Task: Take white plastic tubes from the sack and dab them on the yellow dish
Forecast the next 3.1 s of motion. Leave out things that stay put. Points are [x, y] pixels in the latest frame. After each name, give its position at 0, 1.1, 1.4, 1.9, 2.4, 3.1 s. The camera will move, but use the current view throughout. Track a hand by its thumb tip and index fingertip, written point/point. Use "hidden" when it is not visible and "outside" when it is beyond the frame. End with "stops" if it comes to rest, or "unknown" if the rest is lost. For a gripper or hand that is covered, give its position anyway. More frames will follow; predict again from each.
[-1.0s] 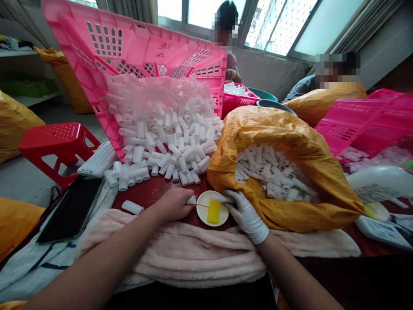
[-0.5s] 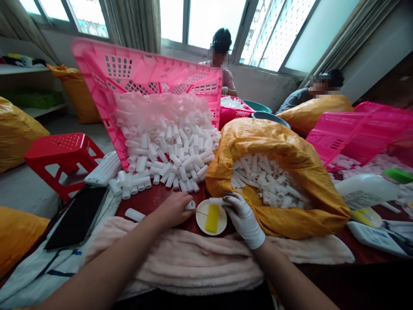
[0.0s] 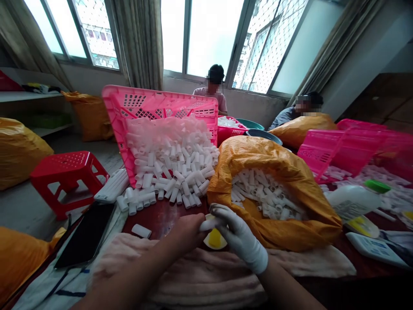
short white plastic tube: [205, 226] [194, 217] [192, 215] [195, 224] stops
right hand: [215, 222]/[210, 218] [289, 225]/[282, 217] [260, 189]/[256, 186] [229, 213]/[223, 207] [221, 216]/[216, 214] [220, 217]/[214, 213]

